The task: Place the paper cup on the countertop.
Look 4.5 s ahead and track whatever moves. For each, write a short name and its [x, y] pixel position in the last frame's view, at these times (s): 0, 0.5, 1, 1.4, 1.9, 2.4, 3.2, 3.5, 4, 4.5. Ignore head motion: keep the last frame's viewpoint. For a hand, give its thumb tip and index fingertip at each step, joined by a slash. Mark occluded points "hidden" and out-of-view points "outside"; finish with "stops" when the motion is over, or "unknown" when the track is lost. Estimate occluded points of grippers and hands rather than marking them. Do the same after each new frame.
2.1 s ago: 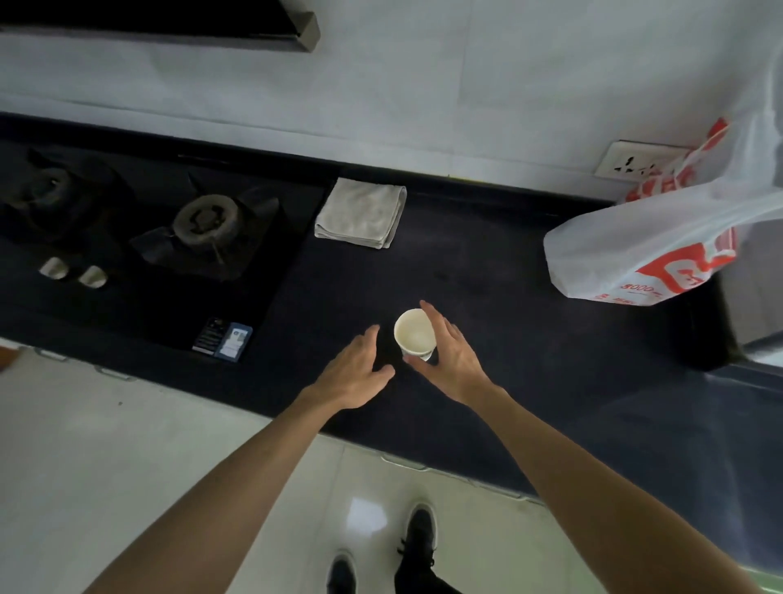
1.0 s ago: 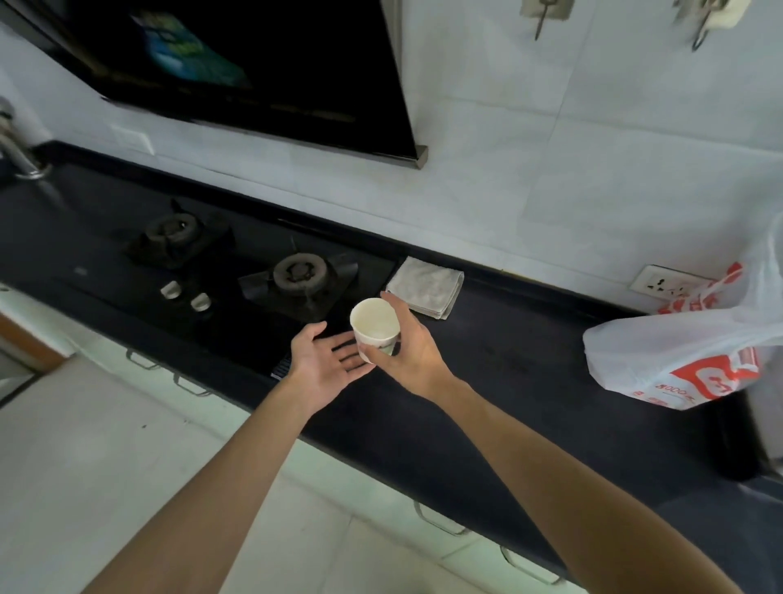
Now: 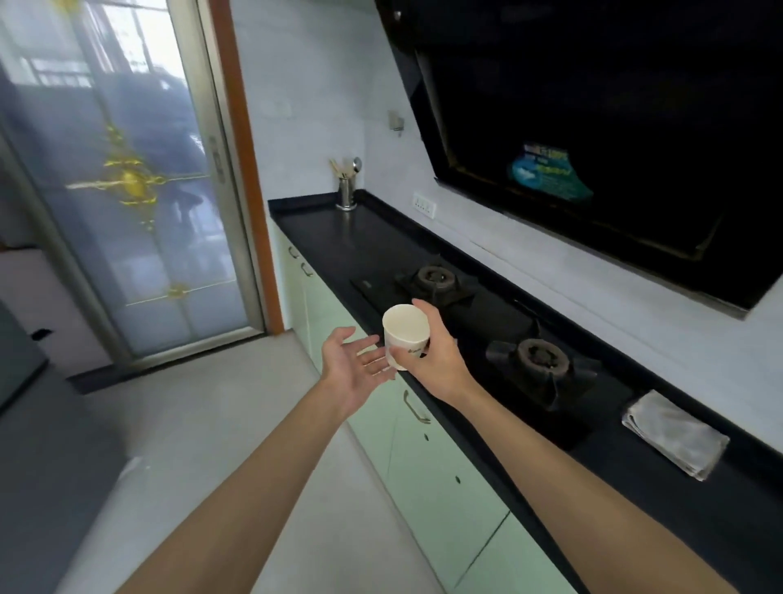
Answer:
white paper cup: [406, 334] [311, 295] [280, 232] [263, 221] [243, 205] [247, 195] [285, 183] [306, 188] [333, 205] [341, 225]
left hand: [359, 329]/[380, 340] [269, 296]/[294, 307] [242, 233]/[263, 247] [228, 221]/[249, 234] [213, 204]/[232, 216] [221, 196]/[240, 208] [268, 183]/[280, 194] [288, 186]/[299, 198] [322, 203]/[329, 215] [339, 220]/[342, 233]
right hand: [392, 349]/[415, 305] [298, 313]/[313, 272] [270, 246]/[281, 215] [253, 235]/[263, 205] [232, 217]/[245, 193] [239, 206]/[251, 185] [278, 190]/[290, 175] [298, 195]/[310, 182] [326, 209]/[339, 201] [332, 226]/[349, 221]

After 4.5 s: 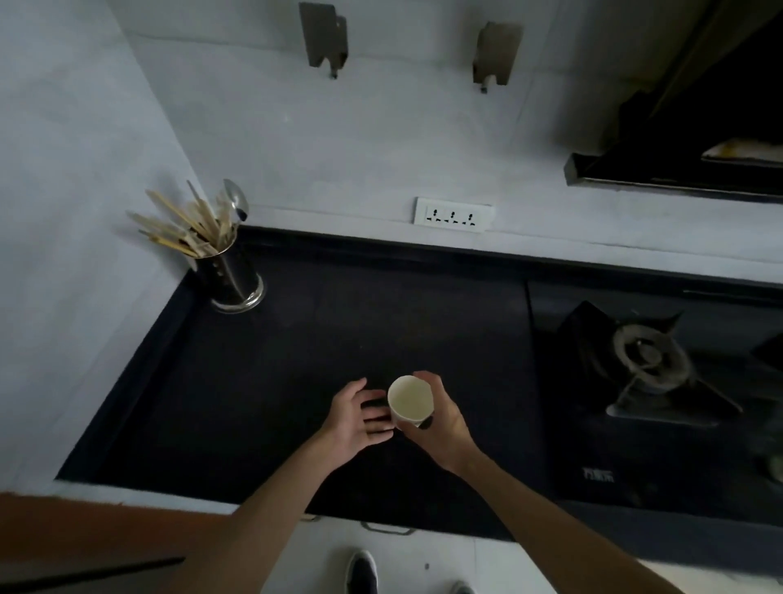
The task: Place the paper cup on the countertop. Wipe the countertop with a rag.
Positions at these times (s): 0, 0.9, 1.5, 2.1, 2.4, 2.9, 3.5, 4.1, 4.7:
left hand: [367, 382]/[387, 398] [381, 363]/[391, 375] [569, 386]/[564, 335] outside outside outside outside outside unknown
right hand: [396, 420]/[412, 375] [398, 427]/[427, 370] [600, 430]/[642, 375] outside outside unknown

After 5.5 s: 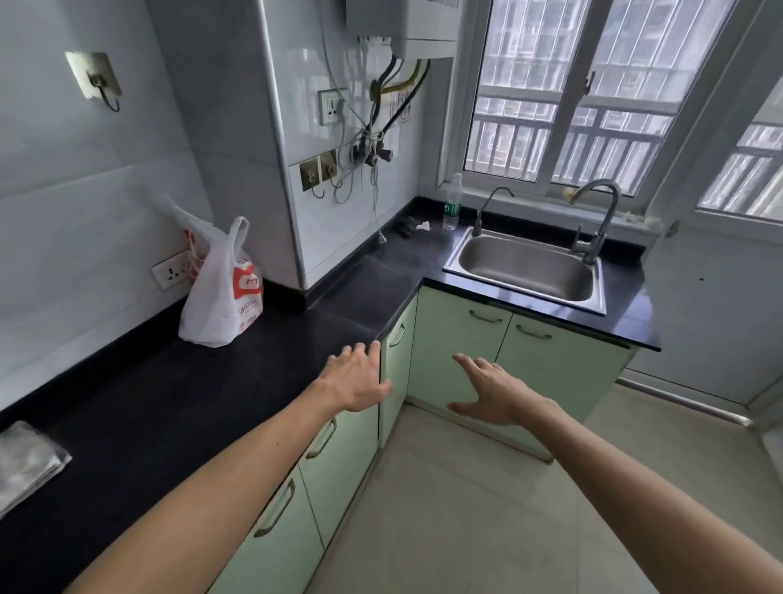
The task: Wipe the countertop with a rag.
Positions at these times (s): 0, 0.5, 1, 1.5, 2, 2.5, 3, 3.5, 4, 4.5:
folded light gray rag: [26, 464] [26, 464] [26, 464] [26, 464] [26, 464] [26, 464] outside [83, 439] [187, 407] [138, 420]
left hand: [388, 378]/[372, 339] [313, 337]/[291, 306] [239, 355]/[199, 338] [182, 465]/[117, 471] [140, 517]/[77, 532] [100, 544]/[47, 544] [95, 542]/[51, 546] stops
right hand: [447, 405]/[455, 349] [368, 342]/[368, 300] [291, 334]/[275, 300] [230, 397]/[195, 371] [219, 425]/[188, 403] [170, 434]/[151, 411] outside [31, 467]/[22, 435] [145, 437]/[129, 410] [99, 449]/[79, 427]

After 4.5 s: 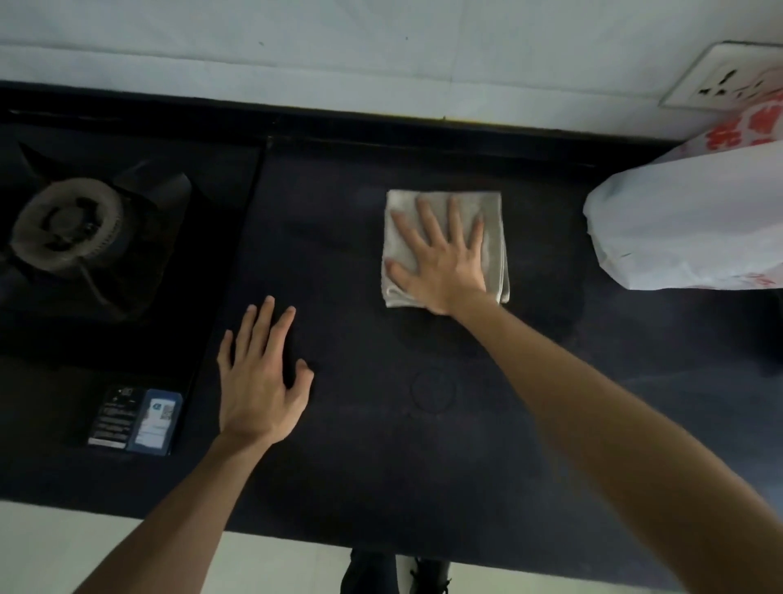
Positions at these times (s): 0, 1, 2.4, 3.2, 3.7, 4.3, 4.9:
folded light gray rag: [445, 249] [467, 336] [470, 319] [444, 295] [477, 224] [480, 222] [456, 251]
right hand: [389, 261]/[401, 210] [414, 363]/[419, 292] [408, 332]/[429, 268] [383, 298]/[410, 240] [424, 229]/[446, 181] [431, 224]/[449, 178] [402, 256]/[420, 204]

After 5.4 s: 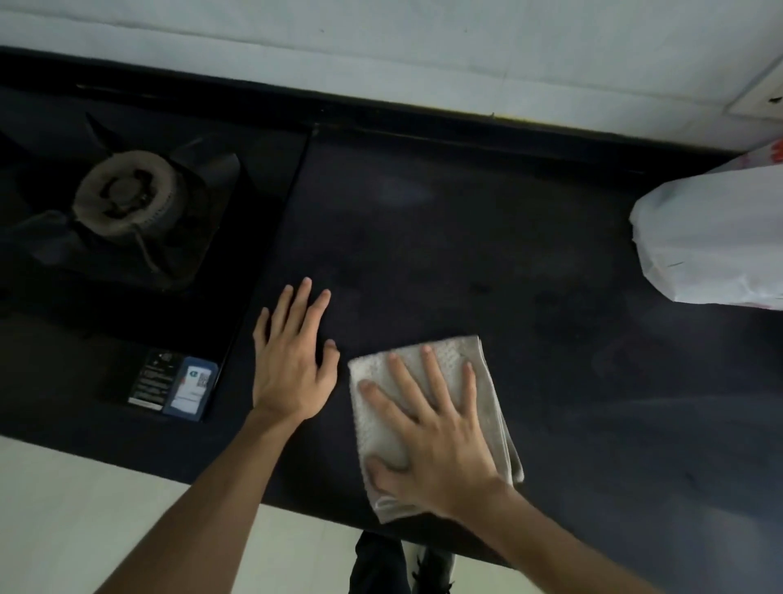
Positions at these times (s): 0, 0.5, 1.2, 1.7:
folded light gray rag: [431, 424] [488, 434] [386, 222] [358, 182]
right hand: [369, 462]/[371, 383] [426, 453]/[440, 378] [327, 224]/[346, 176] [301, 179]/[326, 138]

